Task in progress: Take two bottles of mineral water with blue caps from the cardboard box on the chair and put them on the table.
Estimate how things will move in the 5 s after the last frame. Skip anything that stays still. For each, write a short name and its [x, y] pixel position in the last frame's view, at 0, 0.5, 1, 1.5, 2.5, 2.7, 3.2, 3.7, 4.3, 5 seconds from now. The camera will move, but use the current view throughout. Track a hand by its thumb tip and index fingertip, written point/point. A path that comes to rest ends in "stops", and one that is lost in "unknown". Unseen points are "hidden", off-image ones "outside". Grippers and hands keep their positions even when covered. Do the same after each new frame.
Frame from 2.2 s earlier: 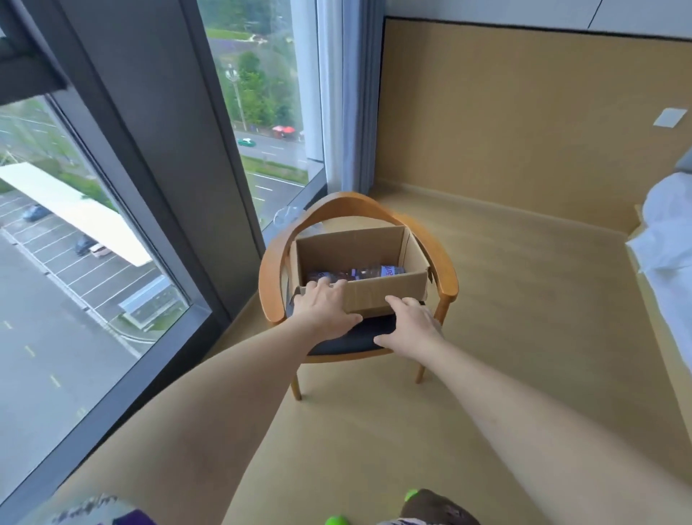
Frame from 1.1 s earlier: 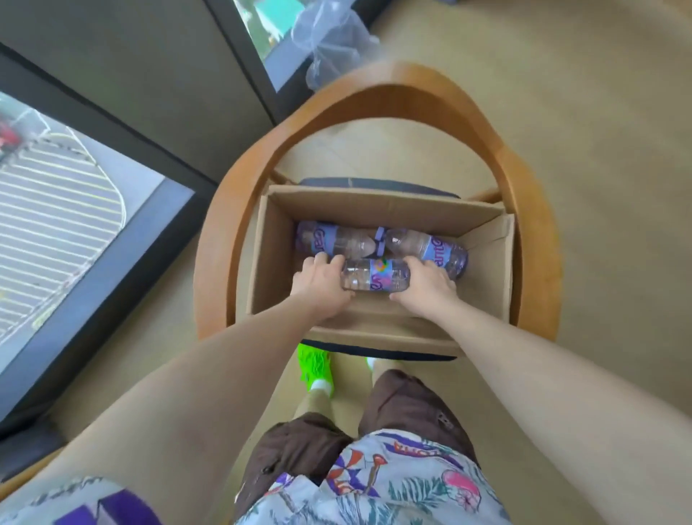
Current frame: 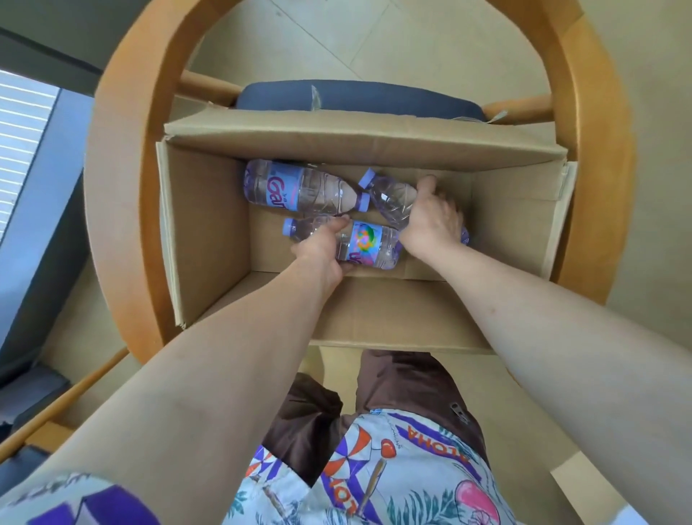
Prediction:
blue-capped water bottle with colorful label: [346, 240] [325, 254] [258, 267] hidden hidden hidden outside outside outside outside
blue-capped water bottle: [409, 208] [390, 237] [360, 250] [29, 265] hidden hidden outside outside outside outside
left hand: [354, 219]/[332, 229] [340, 234]/[323, 231] [286, 250]/[259, 218] unknown
right hand: [407, 232]/[424, 193] [383, 266]/[409, 225] [333, 290]/[373, 232] unknown

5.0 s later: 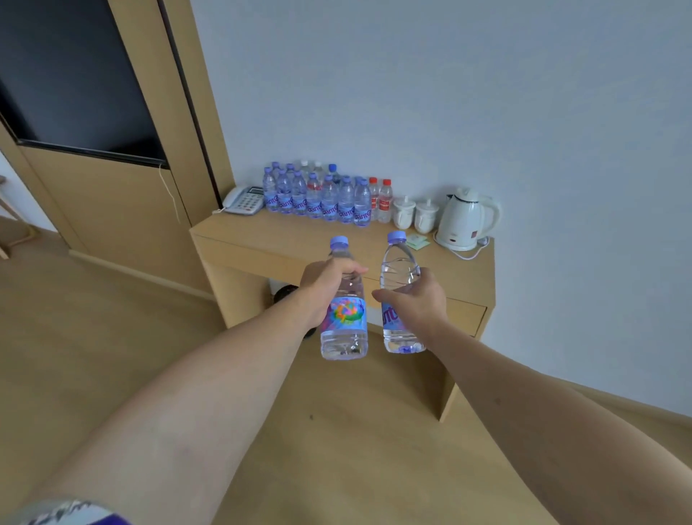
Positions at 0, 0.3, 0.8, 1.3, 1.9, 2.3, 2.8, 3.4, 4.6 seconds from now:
blue-capped water bottle with colorful label: [343, 300] [328, 264] [325, 214] [328, 203] [343, 213] [350, 213] [350, 213] [348, 212] [260, 194]
blue-capped water bottle: [400, 293] [373, 260] [362, 211] [358, 207] [377, 213] [377, 209] [377, 204] stops
left hand: [369, 273]/[358, 275] [347, 242]/[339, 246] [339, 197]/[335, 201] [344, 177]/[344, 188] [358, 205]/[357, 205] [363, 210]/[363, 207] [363, 211]/[363, 206] [358, 207]/[357, 208] [274, 185]/[266, 186]
right hand: [375, 292]/[403, 280] [350, 255]/[374, 248] [343, 202]/[363, 199] [343, 191]/[368, 193] [369, 210]/[381, 203] [377, 204]/[378, 199] [371, 197]/[378, 192] [368, 197]/[387, 193] [276, 200]/[284, 198]

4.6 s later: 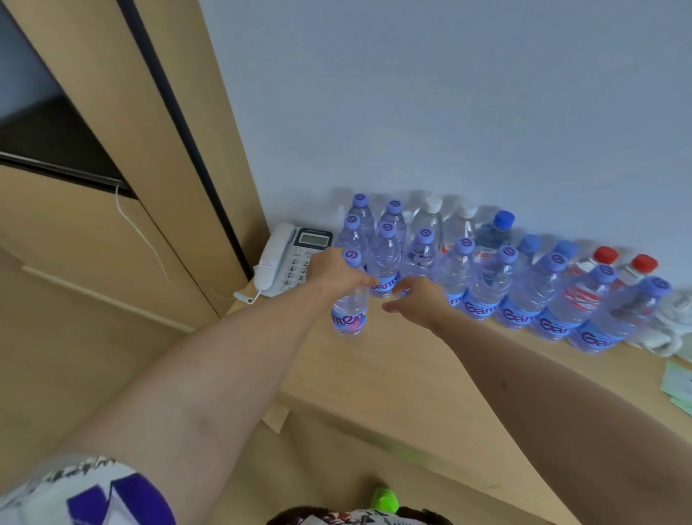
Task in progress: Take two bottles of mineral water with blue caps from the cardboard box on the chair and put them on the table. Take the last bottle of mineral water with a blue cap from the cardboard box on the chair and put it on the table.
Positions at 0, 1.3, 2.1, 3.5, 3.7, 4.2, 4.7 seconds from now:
blue-capped water bottle with colorful label: [349, 297] [329, 277] [327, 274] hidden hidden hidden hidden
left hand: [382, 279]/[357, 271] [347, 264]/[331, 250] [378, 245]/[373, 222] unknown
right hand: [384, 307]/[394, 290] [360, 286]/[373, 289] [392, 275]/[410, 263] unknown

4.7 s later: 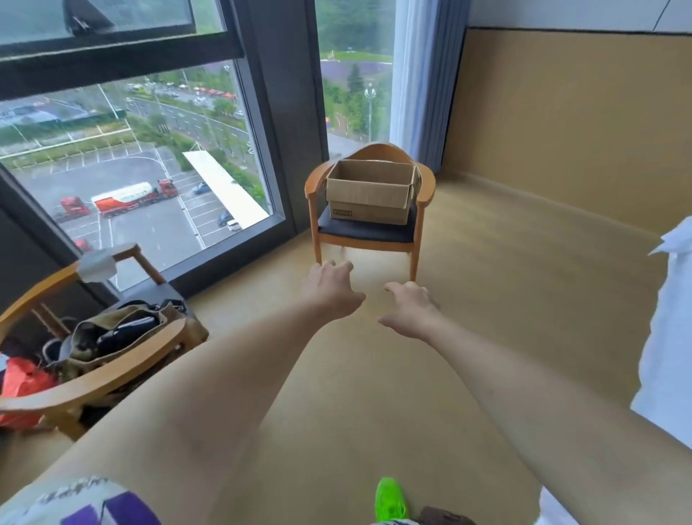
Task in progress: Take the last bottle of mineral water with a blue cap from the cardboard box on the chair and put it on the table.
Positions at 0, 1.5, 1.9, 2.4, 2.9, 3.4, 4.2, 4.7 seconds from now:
blue-capped water bottle: hidden [359, 200] [359, 200] [359, 200] [356, 204] [359, 199] [316, 157] [255, 159]
left hand: [363, 293]/[350, 272] [361, 162]/[356, 160] [365, 172]/[361, 172] [361, 198]/[363, 195] [357, 204]/[361, 204] [360, 196]/[363, 200] [329, 147]/[321, 154] [264, 141]/[248, 147]
right hand: [377, 316]/[385, 286] [370, 165]/[376, 164] [373, 178]/[379, 180] [371, 199]/[377, 204] [371, 208]/[375, 212] [381, 190]/[378, 194] [335, 151]/[334, 154] [271, 153]/[265, 156]

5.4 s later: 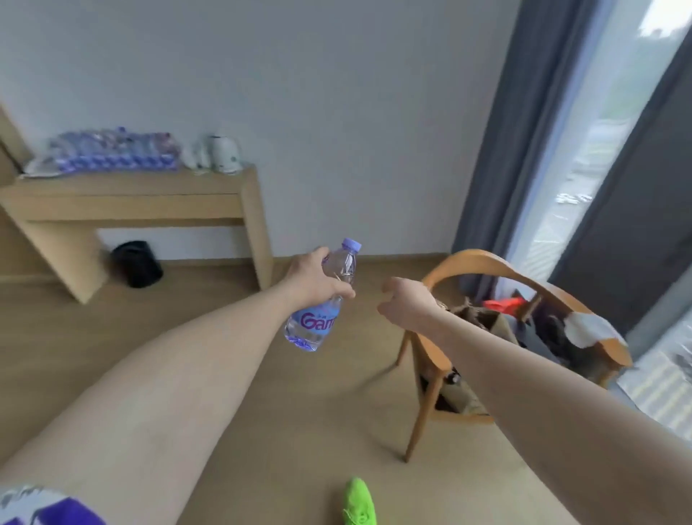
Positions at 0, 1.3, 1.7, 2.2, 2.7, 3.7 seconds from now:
blue-capped water bottle: [322, 297] [89, 191] [58, 183] [45, 161] [44, 159] [64, 157]
left hand: [358, 291]/[336, 271] [107, 182]/[87, 171] [75, 176]/[59, 165] [58, 159]/[44, 149] [55, 158]/[47, 149] [67, 159]/[66, 149]
right hand: [383, 305]/[382, 288] [126, 197]/[127, 195] [97, 185]/[101, 185] [79, 165]/[81, 164] [72, 164]/[78, 162] [86, 162]/[94, 161]

